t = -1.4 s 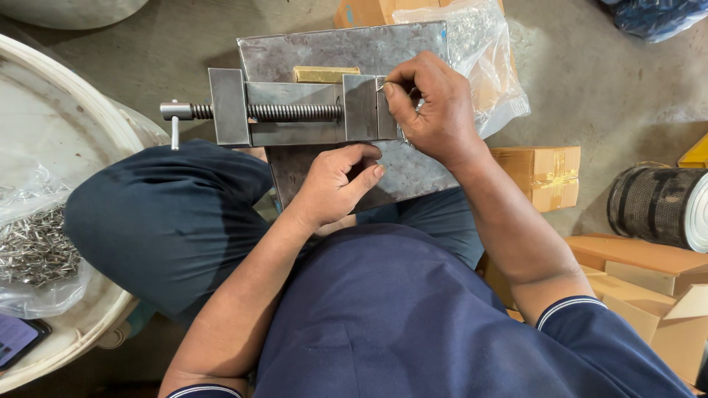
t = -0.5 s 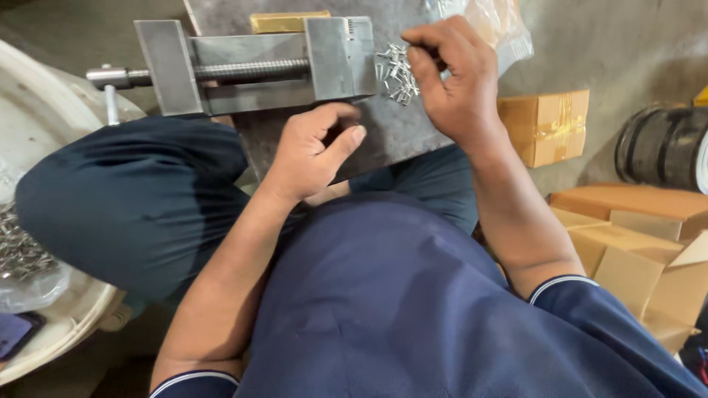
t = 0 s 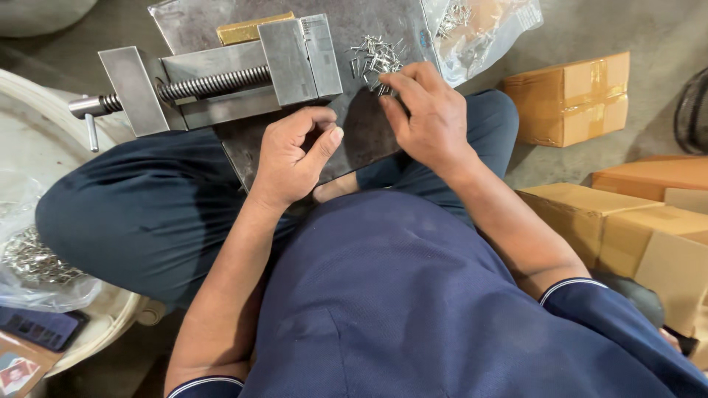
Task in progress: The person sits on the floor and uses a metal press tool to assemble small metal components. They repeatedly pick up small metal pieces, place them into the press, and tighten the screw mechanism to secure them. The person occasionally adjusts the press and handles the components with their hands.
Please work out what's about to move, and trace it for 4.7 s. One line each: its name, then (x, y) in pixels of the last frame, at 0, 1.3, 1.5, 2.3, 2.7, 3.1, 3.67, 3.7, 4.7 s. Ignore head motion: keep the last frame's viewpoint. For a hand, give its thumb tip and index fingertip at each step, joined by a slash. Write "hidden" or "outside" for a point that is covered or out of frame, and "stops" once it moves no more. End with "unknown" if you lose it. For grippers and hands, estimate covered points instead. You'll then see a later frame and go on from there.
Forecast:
small bent metal pin: hidden (360, 113) (359, 113) (324, 136) (299, 137) (275, 138) hidden hidden (268, 40)
left hand: (339, 132)/(335, 122) (322, 143)/(316, 129) (323, 142)/(318, 126) (313, 145)/(313, 136) (255, 140)/(259, 145) (285, 130)/(287, 125) (285, 141)/(293, 131) (287, 143)/(292, 134) (301, 143)/(302, 141)
right hand: (385, 97)/(386, 79) (367, 109)/(370, 104) (365, 115)/(369, 108) (326, 145)/(328, 147) (289, 158)/(284, 156) (283, 141)/(279, 146) (309, 145)/(313, 130) (317, 138)/(322, 123) (286, 42)/(282, 28)

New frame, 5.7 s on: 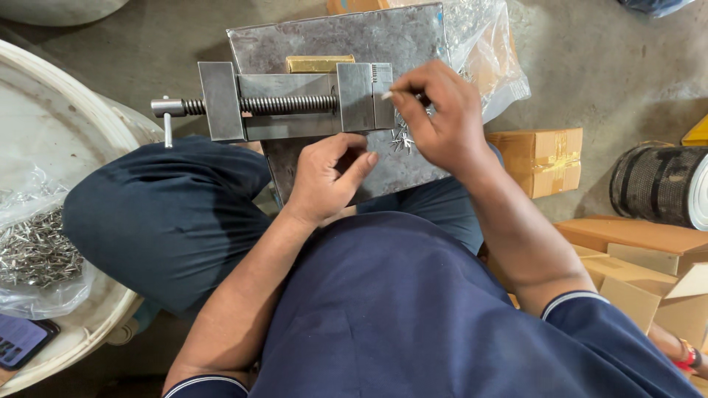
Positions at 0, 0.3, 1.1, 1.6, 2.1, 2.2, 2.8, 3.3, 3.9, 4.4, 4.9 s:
small bent metal pin: (386, 95) (378, 78) hidden hidden hidden hidden hidden hidden hidden hidden hidden
small bent metal pin: hidden hidden hidden hidden hidden hidden (383, 160) (380, 86) hidden hidden hidden
left hand: (375, 160)/(368, 147) (373, 155)/(370, 146) (371, 159)/(365, 151) (374, 159)/(364, 156) (375, 161)/(366, 157) (375, 163)/(368, 157) (382, 169)/(369, 170) (380, 168)/(376, 147) (378, 168)/(374, 148) (376, 172)/(371, 159) (379, 171)/(375, 149)
right hand: (399, 97)/(401, 91) (387, 78)/(390, 72) (419, 106)/(421, 98) (418, 156)/(419, 149) (414, 161)/(417, 155) (413, 162)/(418, 158) (390, 164)/(392, 157) (392, 85)/(395, 79) (412, 104)/(414, 94) (406, 154)/(410, 145) (413, 148)/(413, 146)

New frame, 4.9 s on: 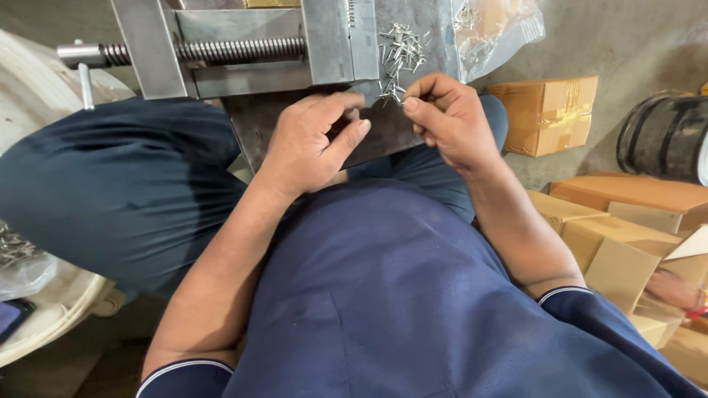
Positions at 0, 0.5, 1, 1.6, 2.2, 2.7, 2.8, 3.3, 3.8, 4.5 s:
small bent metal pin: (399, 99) (366, 111) (360, 18) hidden hidden hidden hidden hidden hidden hidden
small bent metal pin: hidden hidden hidden hidden hidden (397, 86) (394, 89) (367, 109) (372, 93) (353, 30)
left hand: (366, 126)/(362, 101) (362, 120)/(357, 120) (363, 122)/(358, 102) (364, 122)/(359, 102) (364, 127)/(355, 112) (364, 127)/(357, 109) (369, 130)/(361, 109) (370, 126)/(364, 119) (366, 124)/(360, 107) (368, 127)/(362, 105)
right hand: (408, 100)/(407, 98) (375, 115)/(380, 107) (372, 18)/(377, 9) (376, 22)/(375, 4) (405, 90)/(408, 81) (402, 88)/(405, 82) (401, 91)/(403, 87) (379, 103)/(381, 96) (384, 91)/(387, 86) (369, 33)/(365, 23)

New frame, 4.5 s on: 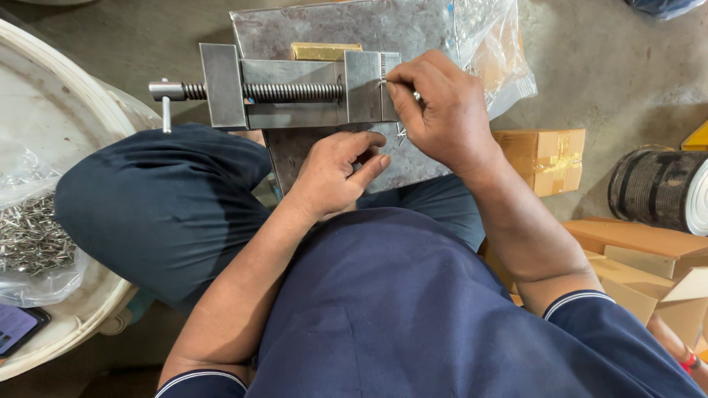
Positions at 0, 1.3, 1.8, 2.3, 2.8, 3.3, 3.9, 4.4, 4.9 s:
small bent metal pin: hidden (393, 135) (392, 143) (387, 144) (384, 147) (393, 143) (387, 78) (384, 80) hidden
left hand: (387, 162)/(382, 142) (382, 163)/(378, 148) (390, 164)/(382, 133) (384, 153)/(383, 145) (382, 155)/(377, 150) (381, 153)/(377, 150) (380, 153)/(375, 150) (381, 155)/(375, 152) (374, 146)/(375, 147)
right hand: (395, 85)/(393, 77) (399, 144)/(403, 139) (407, 137)/(405, 141) (396, 143)/(393, 139) (389, 152)/(388, 140) (398, 146)/(402, 143) (399, 81)/(403, 75) (396, 81)/(398, 75) (398, 138)/(402, 131)

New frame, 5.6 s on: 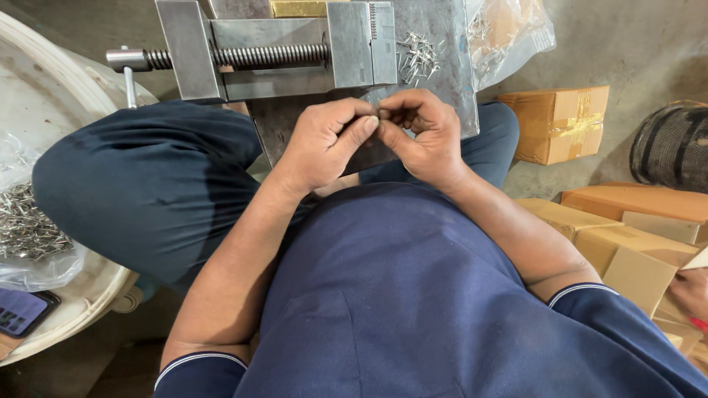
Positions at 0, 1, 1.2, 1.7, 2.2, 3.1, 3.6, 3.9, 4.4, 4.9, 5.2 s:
small bent metal pin: (378, 116) (388, 118) (382, 118) (389, 51) (377, 38) hidden hidden hidden hidden hidden hidden
small bent metal pin: (383, 128) (383, 128) (383, 128) (383, 128) (383, 128) (385, 120) (386, 118) (387, 119) (385, 120) (391, 64) (381, 48)
left hand: (374, 121)/(375, 115) (381, 125)/(380, 120) (384, 126)/(378, 119) (380, 124)/(376, 109) (380, 125)/(378, 107) (369, 111)/(364, 109) (385, 133)/(379, 119) (390, 142)/(382, 126) (381, 134)/(371, 134) (381, 125)/(377, 108) (379, 125)/(375, 108)
right hand: (379, 124)/(385, 102) (402, 126)/(394, 111) (392, 121)/(390, 112) (401, 49)/(405, 42) (385, 40)/(387, 32) (392, 126)/(391, 114) (393, 115)/(398, 110) (395, 119)/(395, 113) (393, 124)/(396, 117) (405, 65)/(411, 61) (391, 50)/(395, 43)

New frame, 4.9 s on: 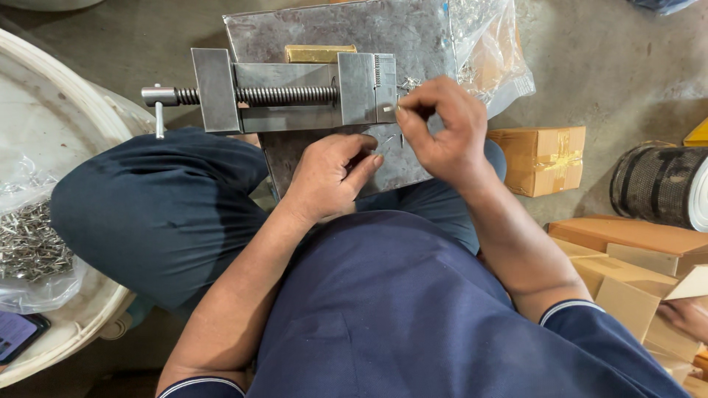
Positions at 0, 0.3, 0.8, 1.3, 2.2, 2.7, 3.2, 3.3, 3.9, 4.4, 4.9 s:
small bent metal pin: (388, 108) (380, 96) hidden hidden hidden hidden hidden hidden hidden hidden hidden
small bent metal pin: hidden hidden (369, 144) (370, 141) (390, 112) (379, 92) hidden hidden hidden hidden hidden
small bent metal pin: (389, 138) (389, 138) (389, 138) (389, 138) (389, 138) (389, 138) (389, 138) (386, 140) (383, 150) (383, 99) (382, 96)
left hand: (378, 160)/(374, 144) (376, 160)/(372, 144) (366, 145)/(363, 141) (367, 148)/(365, 138) (377, 162)/(373, 144) (377, 162)/(374, 144) (375, 161)/(372, 147) (376, 161)/(372, 145) (377, 162)/(372, 160) (380, 162)/(376, 145) (381, 162)/(378, 146)
right hand: (401, 109)/(406, 105) (388, 96)/(392, 90) (392, 147)/(394, 139) (379, 154)/(383, 148) (401, 110)/(406, 107) (395, 104)/(395, 92) (398, 140)/(400, 132) (394, 137)/(396, 131) (390, 149)/(393, 144) (394, 96)/(399, 91) (393, 95)/(397, 89)

